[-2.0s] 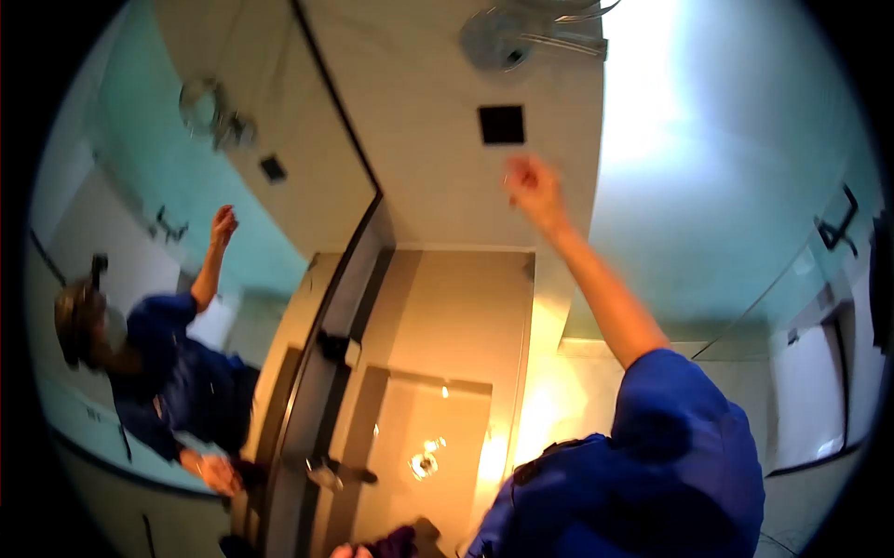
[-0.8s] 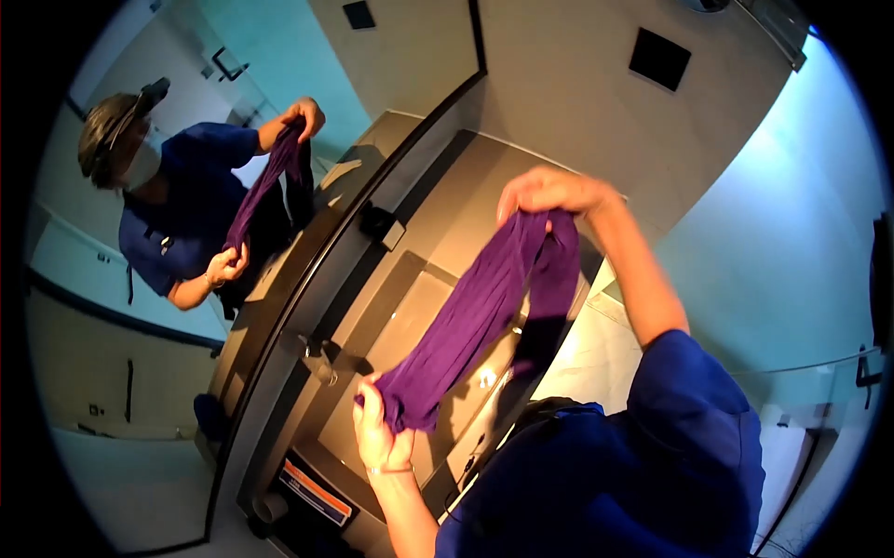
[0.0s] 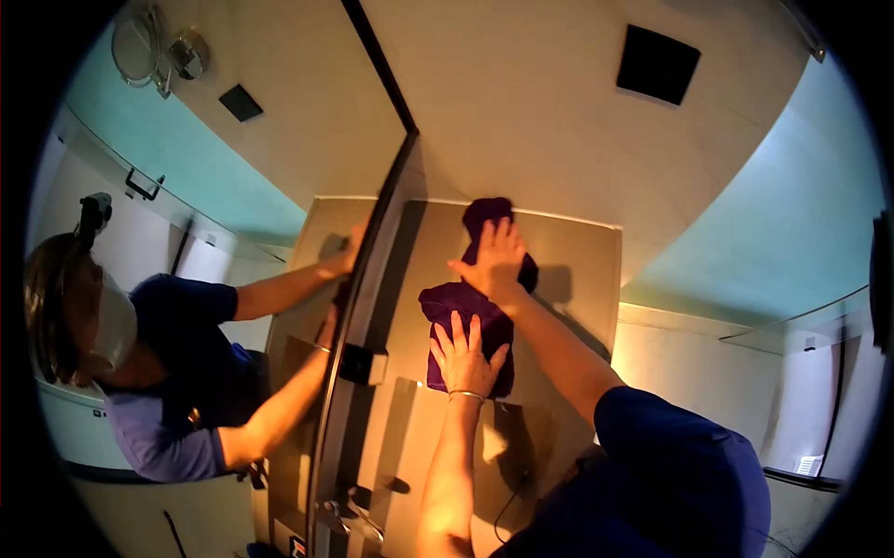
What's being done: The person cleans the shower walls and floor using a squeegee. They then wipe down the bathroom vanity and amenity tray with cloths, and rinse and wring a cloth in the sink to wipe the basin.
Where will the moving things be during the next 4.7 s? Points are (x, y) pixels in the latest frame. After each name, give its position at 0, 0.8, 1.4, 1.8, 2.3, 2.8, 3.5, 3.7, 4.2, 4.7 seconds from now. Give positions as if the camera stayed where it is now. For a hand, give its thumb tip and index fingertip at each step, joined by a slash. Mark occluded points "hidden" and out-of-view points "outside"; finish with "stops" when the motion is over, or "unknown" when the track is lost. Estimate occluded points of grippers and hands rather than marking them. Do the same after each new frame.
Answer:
purple cloth: (472, 300) (519, 269) (557, 331) (457, 277) (422, 316) (395, 414) (353, 490) (351, 532) outside (350, 543)
black soap dispenser bottle: (363, 365) (363, 365) (363, 365) (363, 365) (374, 371) outside outside outside outside outside
left hand: (504, 348)/(474, 318) (522, 312)/(506, 283) (550, 367)/(544, 341) (378, 390)/(351, 393) (383, 376)/(368, 379) outside outside outside outside outside
right hand: (457, 260)/(492, 223) (542, 242)/(543, 222) (552, 366)/(564, 309) (439, 257)/(441, 231) (379, 333)/(370, 300) (351, 419)/(352, 390) (315, 473)/(319, 469) (333, 540)/(329, 523) outside (354, 532)/(348, 524)

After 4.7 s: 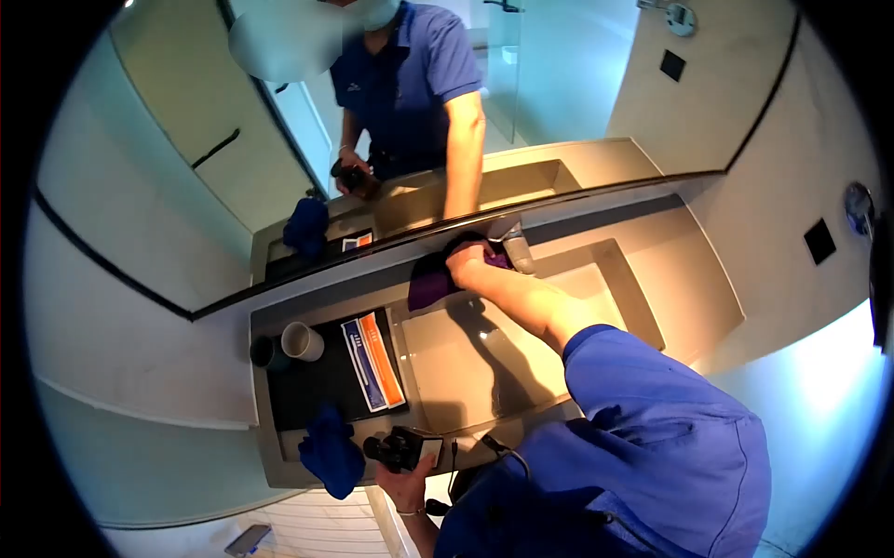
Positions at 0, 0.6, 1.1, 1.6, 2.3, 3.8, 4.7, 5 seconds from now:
purple cloth: (440, 276) (716, 327) (722, 287) (707, 297) (513, 255) (548, 348) (498, 283) (525, 257)
black soap dispenser bottle: (404, 449) (579, 320) (583, 224) (575, 220) stops
left hand: (433, 456)/(398, 440) (588, 343)/(571, 310) (588, 237)/(570, 237) (582, 238)/(556, 238) (482, 233)/(489, 236) (505, 345)/(513, 344) (442, 273)/(432, 264) (488, 268)/(481, 255)
right hand: (464, 271)/(464, 264) (742, 326)/(727, 304) (709, 296)/(728, 286) (702, 313)/(712, 298) (512, 223)/(512, 217) (613, 344)/(593, 334) (587, 260)/(569, 260) (538, 233)/(536, 234)

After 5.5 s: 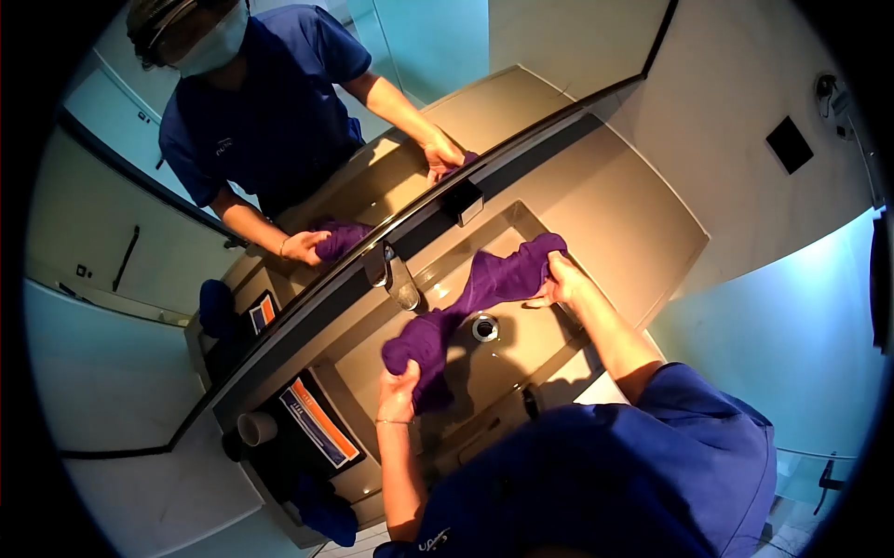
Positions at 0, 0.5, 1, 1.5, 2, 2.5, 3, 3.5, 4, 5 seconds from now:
purple cloth: (468, 297) (454, 333) (363, 441) (393, 469) (557, 354) (574, 273) (579, 299) (524, 331) (522, 319) (493, 306)
left hand: (417, 358)/(416, 343) (426, 392)/(415, 373) (384, 514)/(363, 506) (405, 509)/(395, 504) (573, 404)/(565, 394) (629, 337)/(622, 322) (560, 390)/(562, 374) (483, 426)/(480, 410) (517, 377)/(516, 364) (467, 369)/(463, 354)
right hand: (545, 248)/(518, 271) (487, 235)/(483, 235) (328, 375)/(332, 379) (416, 447)/(411, 443) (580, 328)/(554, 321) (566, 238)/(546, 227) (614, 252)/(602, 246) (556, 263)/(553, 259) (540, 255)/(541, 247) (533, 228)/(527, 229)

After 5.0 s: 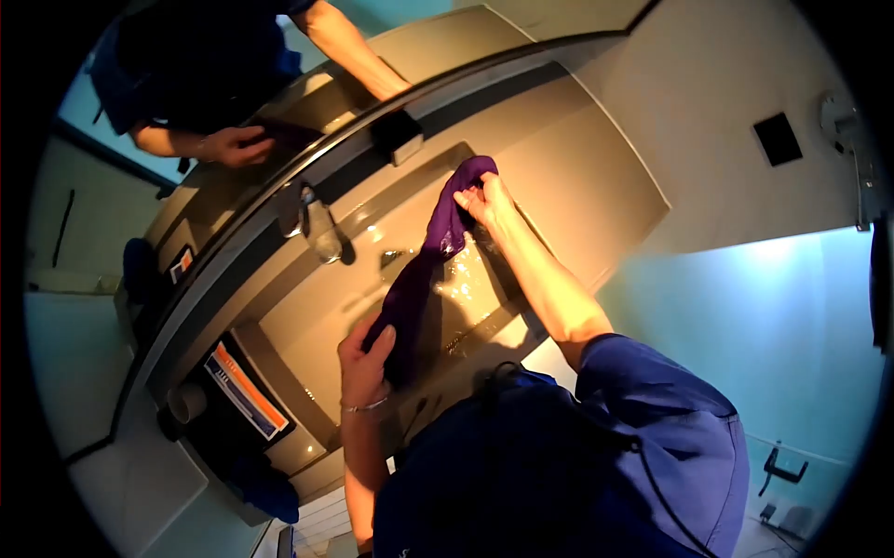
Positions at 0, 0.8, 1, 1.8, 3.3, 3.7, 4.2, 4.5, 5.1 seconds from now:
purple cloth: (426, 258) (281, 372) (293, 376) (290, 367) (403, 275) (371, 308) (294, 364) (334, 330) (420, 281)
left hand: (395, 333)/(390, 314) (320, 444)/(315, 442) (340, 429)/(342, 429) (349, 414)/(345, 410) (449, 304)/(433, 304) (327, 354)/(332, 347) (361, 421)/(355, 417) (401, 371)/(401, 370) (450, 314)/(450, 299)
right hand: (477, 173)/(470, 174) (276, 313)/(274, 302) (279, 340)/(263, 319) (294, 344)/(275, 345) (436, 250)/(422, 245) (417, 248)/(403, 250) (283, 331)/(272, 335) (343, 282)/(323, 287) (447, 277)/(431, 264)

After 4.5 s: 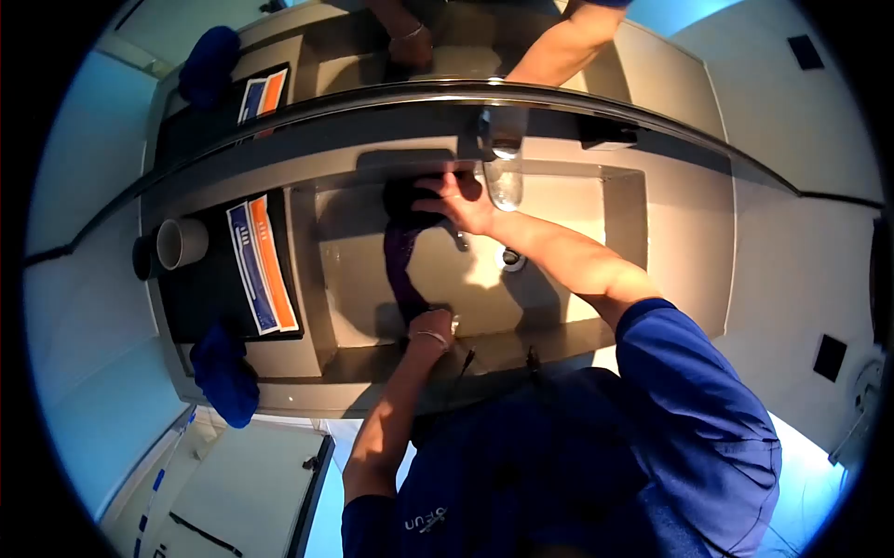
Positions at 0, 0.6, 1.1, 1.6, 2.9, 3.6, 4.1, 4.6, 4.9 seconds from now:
purple cloth: (400, 251) (522, 261) (516, 185) (516, 226) (516, 184) (507, 267) (517, 271) (576, 339) (651, 375)
left hand: (443, 331)/(441, 328) (533, 311)/(538, 295) (393, 243)/(397, 207) (508, 342)/(483, 305) (403, 238)/(404, 207) (505, 332)/(467, 295) (519, 323)/(492, 289) (521, 309)/(545, 324) (515, 306)/(553, 339)
right hand: (441, 210)/(417, 202) (548, 274)/(541, 252) (589, 213)/(590, 182) (583, 239)/(579, 205) (593, 228)/(581, 201) (507, 318)/(515, 288) (528, 262)/(533, 249) (632, 382)/(626, 359) (655, 393)/(662, 363)

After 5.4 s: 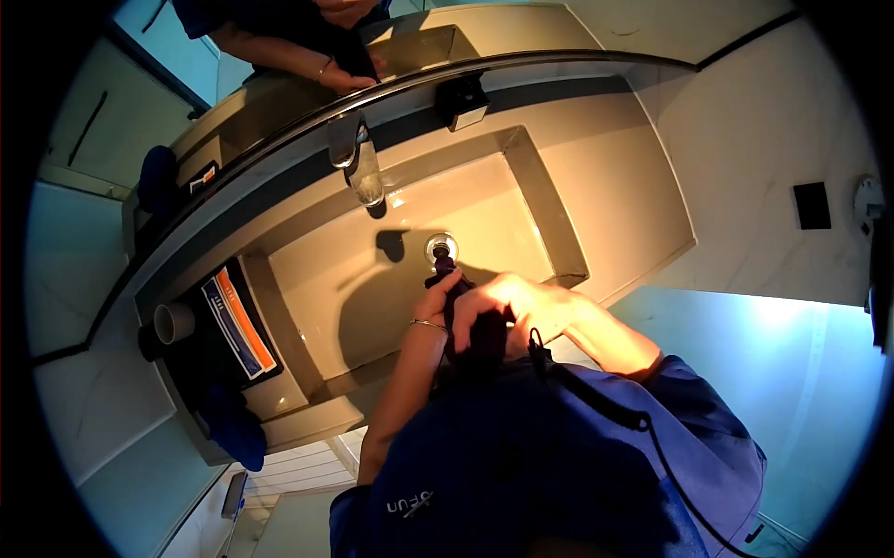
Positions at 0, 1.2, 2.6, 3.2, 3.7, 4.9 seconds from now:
purple cloth: (472, 318) (419, 272) (446, 277) (455, 251) (433, 250) (462, 260)
left hand: (457, 273)/(465, 276) (385, 274)/(440, 257) (421, 271)/(427, 272) (453, 236)/(443, 222) (483, 260)/(482, 244) (515, 244)/(517, 239)
right hand: (503, 359)/(466, 343) (436, 231)/(434, 234) (453, 247)/(452, 236) (443, 224)/(436, 234) (416, 245)/(427, 254) (433, 254)/(443, 255)

